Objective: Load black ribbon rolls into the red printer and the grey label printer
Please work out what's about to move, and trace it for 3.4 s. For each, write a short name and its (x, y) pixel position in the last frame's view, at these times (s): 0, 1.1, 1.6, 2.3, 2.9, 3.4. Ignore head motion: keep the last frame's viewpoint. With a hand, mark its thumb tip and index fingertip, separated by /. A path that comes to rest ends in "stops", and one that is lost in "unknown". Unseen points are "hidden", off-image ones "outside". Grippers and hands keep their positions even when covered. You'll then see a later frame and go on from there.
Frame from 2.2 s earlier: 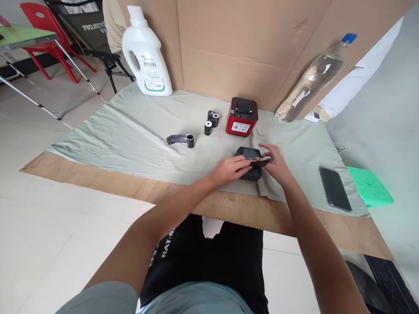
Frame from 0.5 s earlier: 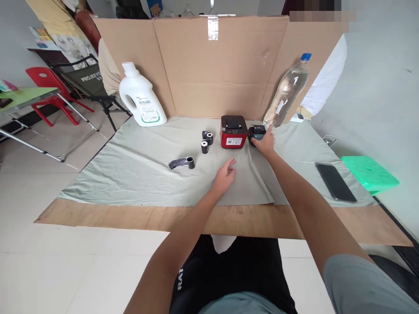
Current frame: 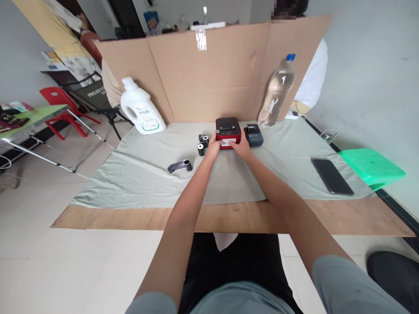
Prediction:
red printer with black lid: (228, 133) (234, 162) stops
left hand: (221, 144)/(220, 127) (220, 190)/(220, 161) (220, 162)/(216, 144) (221, 162)/(213, 143) (221, 161)/(223, 148) (224, 162)/(229, 153)
right hand: (229, 141)/(237, 125) (238, 177)/(248, 158) (248, 154)/(247, 142) (248, 157)/(242, 151) stops

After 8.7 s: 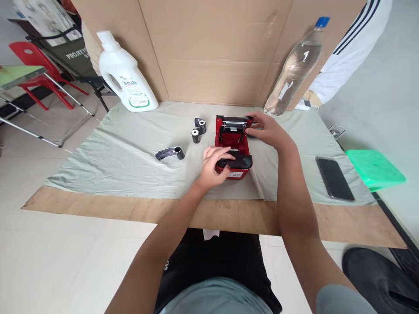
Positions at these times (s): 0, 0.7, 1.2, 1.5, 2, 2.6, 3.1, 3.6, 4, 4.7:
black ribbon roll with white core: (234, 160) (228, 148) (229, 146) (228, 146) (188, 144) (198, 159) (193, 157) (201, 153) (205, 150) (204, 148)
left hand: (229, 166)/(231, 149) (213, 150)/(222, 158) (236, 148)/(231, 149) (229, 153)/(237, 148) (202, 144)/(197, 136) (206, 160)/(199, 159) (194, 155)/(199, 149) (204, 160)/(199, 150) (205, 159)/(202, 149) (197, 156)/(197, 148)
right hand: (245, 132)/(243, 119) (243, 127)/(242, 118) (249, 114)/(241, 123) (248, 115)/(241, 122) (249, 115)/(245, 128) (242, 121)/(245, 110) (198, 155)/(198, 155) (204, 158)/(200, 157) (206, 156)/(198, 153) (206, 154)/(199, 150)

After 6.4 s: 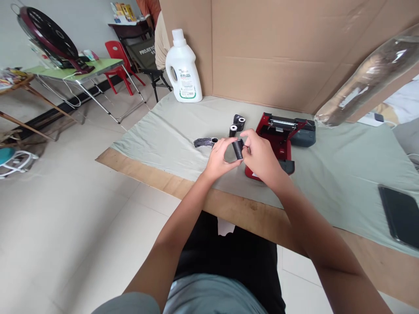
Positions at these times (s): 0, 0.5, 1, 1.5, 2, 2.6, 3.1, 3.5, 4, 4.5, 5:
black ribbon roll with crinkled tail: (212, 142) (212, 142) (212, 142) (212, 142) (212, 142) (214, 146) (249, 136) (267, 144) (267, 153) stops
black ribbon roll with white core: (238, 149) (231, 148) (229, 150) (227, 143) (219, 133) (222, 134) stops
thin black spindle rod: hidden (241, 149) (239, 150) (239, 144) (285, 119) (285, 120) hidden hidden hidden hidden hidden
left hand: (242, 158)/(239, 140) (240, 156)/(239, 144) (243, 155)/(238, 145) (232, 141)/(228, 137) (219, 133)/(221, 128) (215, 149)/(219, 144) (254, 131)/(241, 134) (259, 158)/(254, 153) (259, 170)/(264, 162) (257, 167)/(264, 156) (261, 172)/(270, 161)
right hand: (245, 148)/(237, 139) (239, 151)/(234, 136) (238, 151)/(233, 138) (241, 141)/(243, 130) (273, 120)/(281, 108) (272, 122)/(279, 111) (256, 139)/(251, 132) (275, 140)/(271, 137) (276, 152)/(272, 151) (280, 148)/(274, 145) (277, 152)/(269, 150)

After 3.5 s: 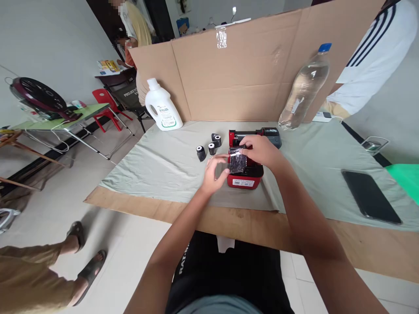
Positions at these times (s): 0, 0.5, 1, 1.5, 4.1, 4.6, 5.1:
black ribbon roll with crinkled tail: (238, 154) (242, 160) (240, 157) (241, 160) stops
left hand: (229, 168)/(227, 165) (234, 178)/(237, 171) (232, 176)/(236, 165) (236, 180)/(241, 169) unknown
right hand: (242, 150)/(239, 148) (248, 159)/(245, 159) (249, 156)/(245, 153) (249, 159)/(244, 159) unknown

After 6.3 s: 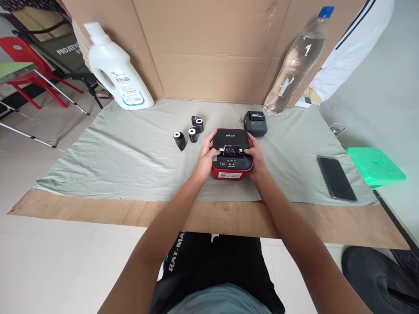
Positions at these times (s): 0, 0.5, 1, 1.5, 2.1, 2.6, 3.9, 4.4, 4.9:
red printer with black lid: (230, 154) (230, 154) (231, 155) (230, 156) (231, 155) (231, 155) (232, 154) (232, 132) (227, 116)
black ribbon roll with crinkled tail: (231, 151) (231, 151) (231, 151) (231, 151) (231, 151) (231, 151) (231, 151) (232, 127) (227, 109)
right hand: (244, 151)/(245, 133) (244, 151)/(246, 132) (244, 150)/(244, 136) (246, 151)/(244, 134) (246, 152)/(242, 136) (247, 152)/(246, 135) (245, 149)/(244, 136) (230, 149)/(242, 125) (232, 127)/(235, 111)

